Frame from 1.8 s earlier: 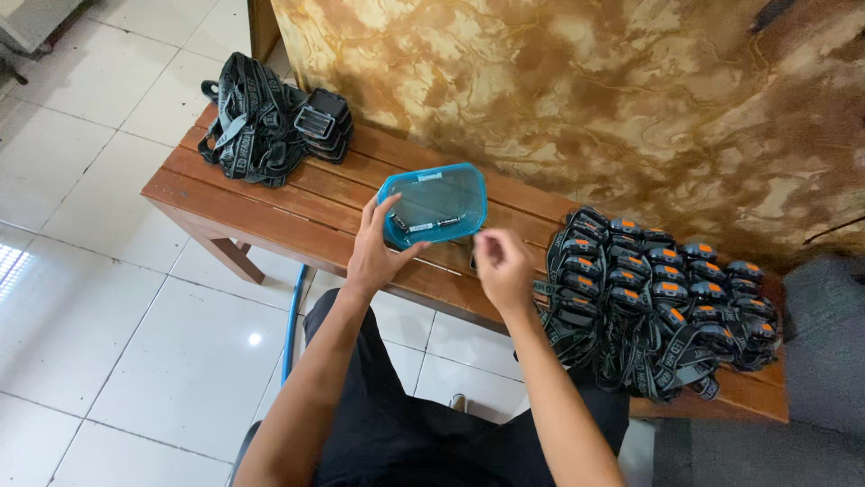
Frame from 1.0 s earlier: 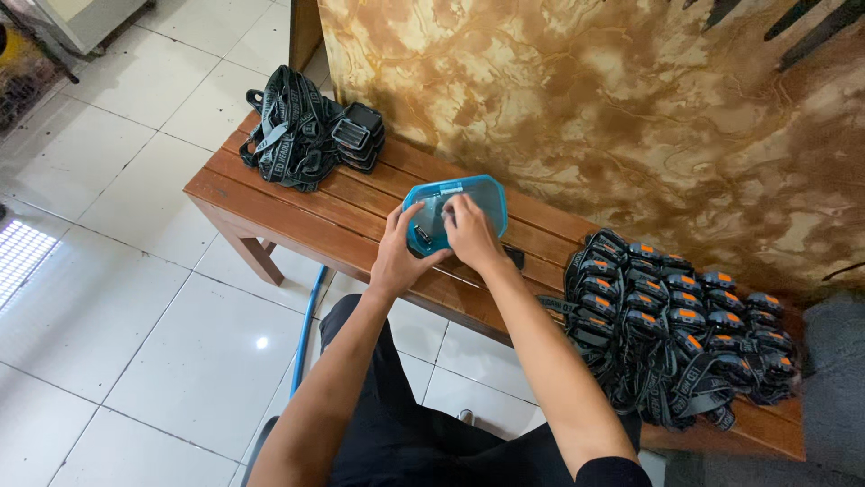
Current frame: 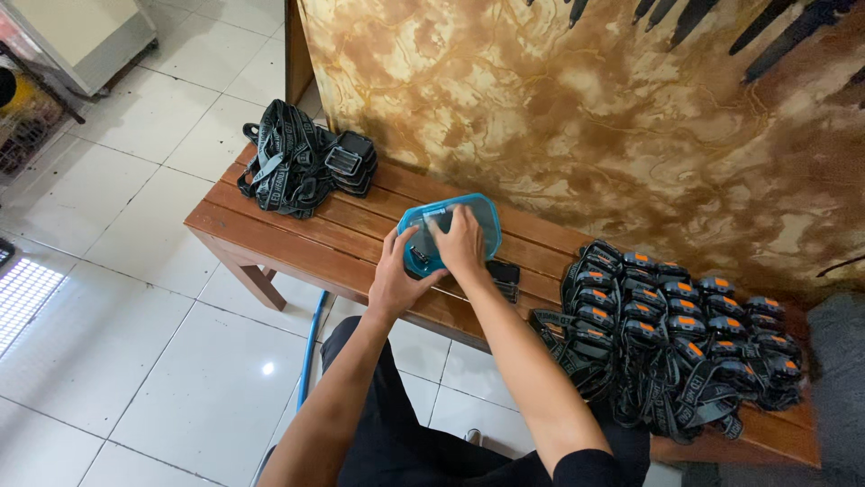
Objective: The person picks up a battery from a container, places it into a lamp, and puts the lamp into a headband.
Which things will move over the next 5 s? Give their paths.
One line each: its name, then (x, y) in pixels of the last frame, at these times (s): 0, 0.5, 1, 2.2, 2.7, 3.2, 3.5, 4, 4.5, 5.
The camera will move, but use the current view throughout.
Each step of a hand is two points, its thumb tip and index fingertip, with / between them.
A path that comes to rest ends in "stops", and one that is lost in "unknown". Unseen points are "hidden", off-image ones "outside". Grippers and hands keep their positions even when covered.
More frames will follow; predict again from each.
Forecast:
blue plastic container: (450, 233) (443, 232) (450, 231) (444, 227) (434, 221) stops
white battery: (435, 212) hidden hidden (439, 234) (542, 294) (538, 294) (536, 295) (558, 315) (559, 307) (556, 307)
left hand: (451, 279)/(419, 228) (451, 278)/(417, 226) (443, 282)/(420, 226) (449, 270)/(412, 222) (441, 253)/(392, 219) (457, 285)/(435, 259) (464, 293)/(443, 266) (521, 319)/(490, 280) (505, 313)/(486, 268) (514, 316)/(495, 272)
right hand: (431, 225)/(448, 215) (463, 214)/(463, 224) (421, 271)/(432, 267) (437, 235)/(439, 245) (545, 294)/(539, 300) (537, 296)/(538, 298) (537, 299)/(538, 300) (546, 313)/(548, 305) (550, 315)/(554, 291) (547, 309)/(551, 300)

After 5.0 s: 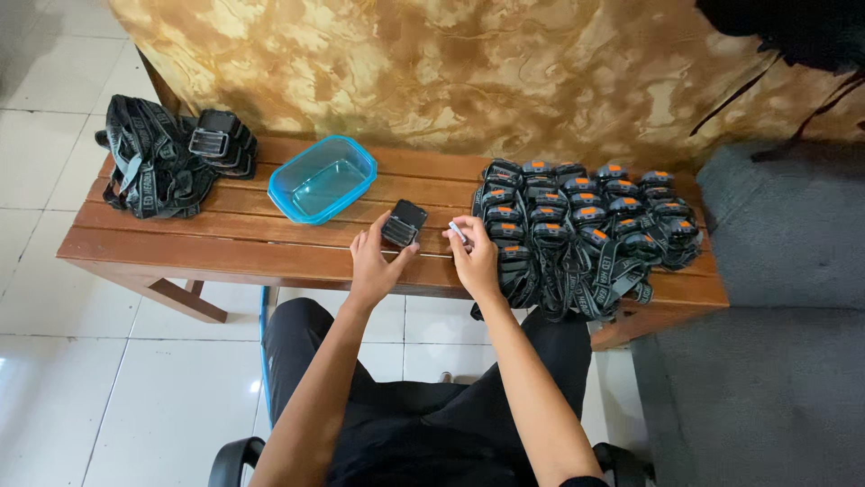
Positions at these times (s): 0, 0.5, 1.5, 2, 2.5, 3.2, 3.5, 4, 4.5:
black headlamp body: (403, 225) (387, 224) (404, 248) (409, 255) (400, 266) (385, 294) (385, 297) (387, 297) (370, 266)
white battery: (458, 233) (465, 227) (427, 244) (416, 256) (394, 265) (380, 288) (379, 291) (379, 294) (361, 260)
left hand: (420, 253)/(392, 216) (396, 252)/(377, 210) (382, 249)/(397, 227) (396, 251)/(420, 235) (377, 248)/(408, 244) (368, 260)/(386, 273) (371, 260)/(388, 276) (370, 267)/(387, 284) (351, 250)/(360, 254)
right hand: (453, 238)/(455, 229) (466, 233)/(462, 226) (427, 251)/(429, 233) (418, 262)/(420, 246) (409, 270)/(402, 259) (396, 284)/(395, 263) (394, 290)/(396, 272) (388, 291)/(390, 271) (423, 243)/(429, 232)

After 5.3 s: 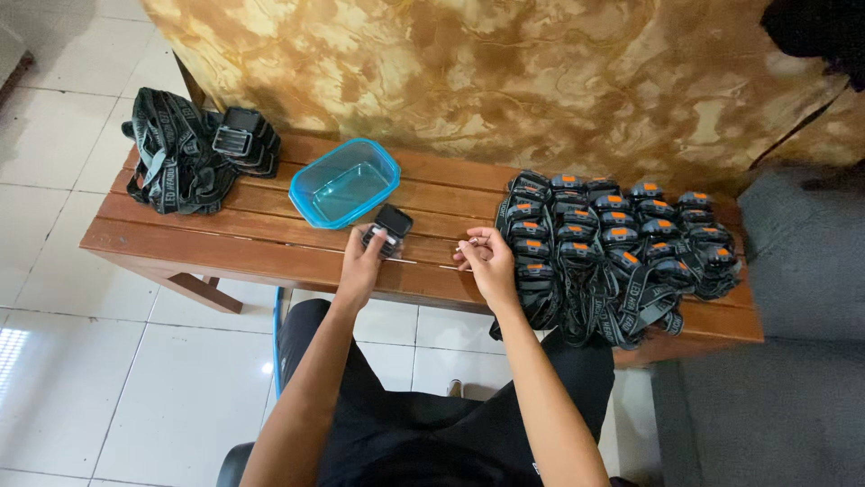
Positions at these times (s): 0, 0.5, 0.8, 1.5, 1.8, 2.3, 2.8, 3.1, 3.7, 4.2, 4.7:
black headlamp body: (388, 230) (401, 230) (408, 230) (397, 238) (419, 241) (359, 234) (403, 233) (414, 246) (414, 247) (409, 245) (406, 247)
white battery: (387, 238) (401, 239) (410, 237) (400, 245) (417, 243) (411, 239) (406, 235) (416, 246) hidden hidden hidden
dark battery: (473, 242) (478, 241) (476, 241) (473, 242) (473, 242) (466, 247) (449, 248) (438, 248) (415, 250) (408, 249) (406, 252)
left hand: (386, 232)/(385, 228) (388, 229)/(391, 229) (396, 233)/(404, 229) (388, 234)/(392, 237) (397, 236)/(412, 236) (358, 239)/(356, 234) (388, 235)/(399, 224) (409, 243)/(421, 226) (406, 240)/(415, 217) (404, 246)/(410, 220) (406, 246)/(412, 225)
right hand: (462, 248)/(467, 238) (459, 250)/(466, 235) (470, 243)/(468, 234) (462, 247)/(462, 235) (460, 252)/(460, 234) (457, 252)/(459, 238) (460, 246)/(459, 238) (468, 241)/(461, 237) (431, 252)/(428, 245) (425, 256)/(431, 251) (422, 257)/(422, 253)

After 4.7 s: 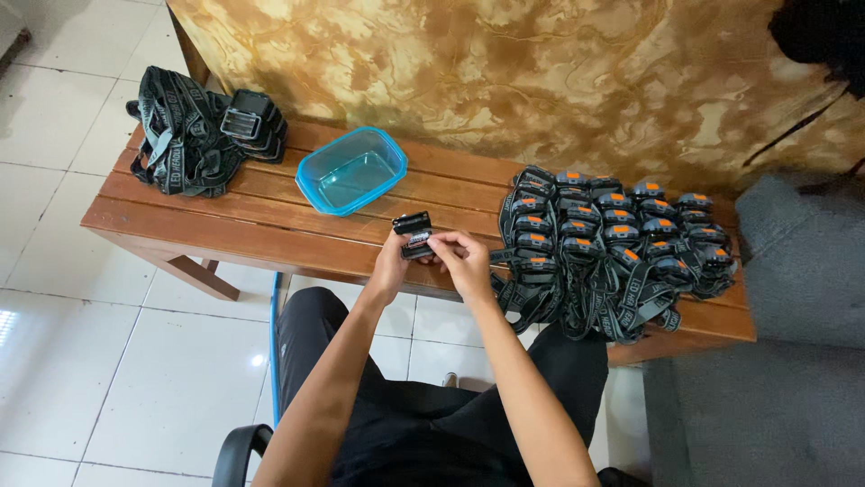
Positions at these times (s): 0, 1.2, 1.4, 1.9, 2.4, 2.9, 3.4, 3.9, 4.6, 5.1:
black headlamp body: (415, 235) (406, 229) (409, 233) (338, 225) (389, 224) (415, 226) (424, 227) (426, 226) (425, 233) (422, 236)
white battery: (426, 208) (426, 208) (426, 208) (426, 208) (437, 225) (480, 218) (473, 213) (473, 188) (461, 210) (456, 218)
left hand: (415, 234)/(422, 213) (421, 231)/(419, 228) (420, 227)/(420, 232) (350, 220)/(347, 216) (400, 239)/(396, 219) (426, 227)/(425, 227) (438, 237)/(436, 216) (427, 226)/(433, 229) (426, 232)/(430, 250) (423, 230)/(435, 252)
right hand: (430, 246)/(431, 241) (441, 235)/(435, 235) (437, 238)/(434, 237) (403, 247)/(407, 236) (445, 237)/(446, 216) (465, 242)/(469, 231) (455, 250)/(462, 241) (431, 253)/(428, 248) (429, 256)/(440, 223) (432, 256)/(433, 227)

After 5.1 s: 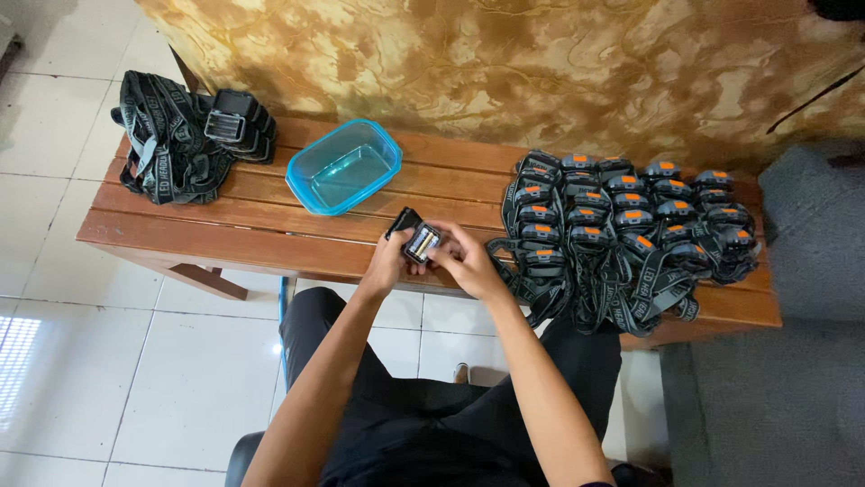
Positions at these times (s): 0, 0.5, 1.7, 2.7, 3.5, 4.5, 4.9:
black headlamp body: (416, 238) (417, 236) (432, 231) stops
left hand: (417, 232)/(430, 255) (427, 232)/(434, 253) (436, 241)/(440, 245) (428, 232)/(440, 242) (432, 234)/(439, 238) (438, 239)/(433, 212) (432, 238)/(425, 216)
right hand: (428, 258)/(428, 228) (422, 263)/(428, 227) (440, 239)/(436, 237) (442, 240)/(441, 236) (455, 229)/(447, 220) (430, 257)/(442, 230) (435, 252)/(437, 234)

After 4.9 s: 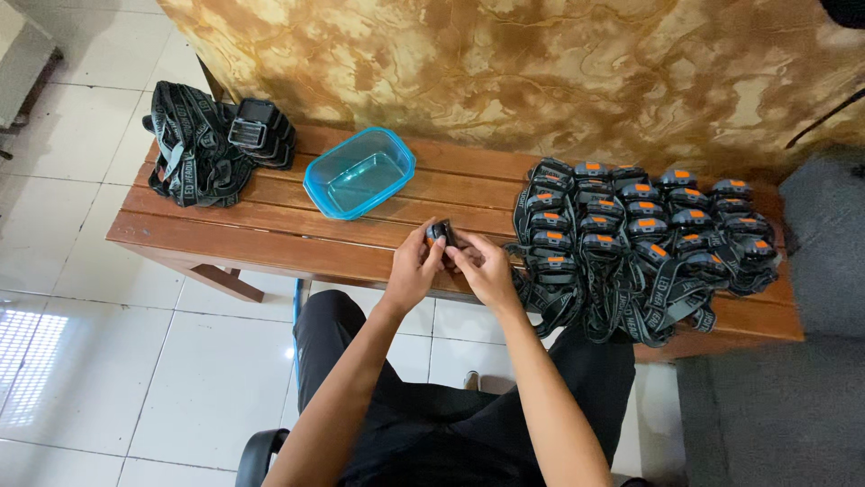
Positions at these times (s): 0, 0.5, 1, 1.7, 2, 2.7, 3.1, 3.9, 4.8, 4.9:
black and gray headband: hidden hidden hidden hidden hidden hidden hidden (139, 134) (76, 80) (58, 65)
left hand: (445, 242)/(437, 220) (441, 246)/(441, 221) (444, 246)/(442, 228) (452, 250)/(451, 228) (456, 250)/(449, 231) (445, 245)/(447, 225) (442, 240)/(451, 240) (195, 197)/(192, 191) (44, 55)/(54, 69) (18, 33)/(33, 46)
right hand: (447, 256)/(449, 238) (444, 258)/(456, 231) (460, 246)/(454, 239) (460, 260)/(458, 230) (459, 253)/(459, 229) (461, 249)/(467, 237) (454, 250)/(456, 233) (445, 258)/(457, 255) stops

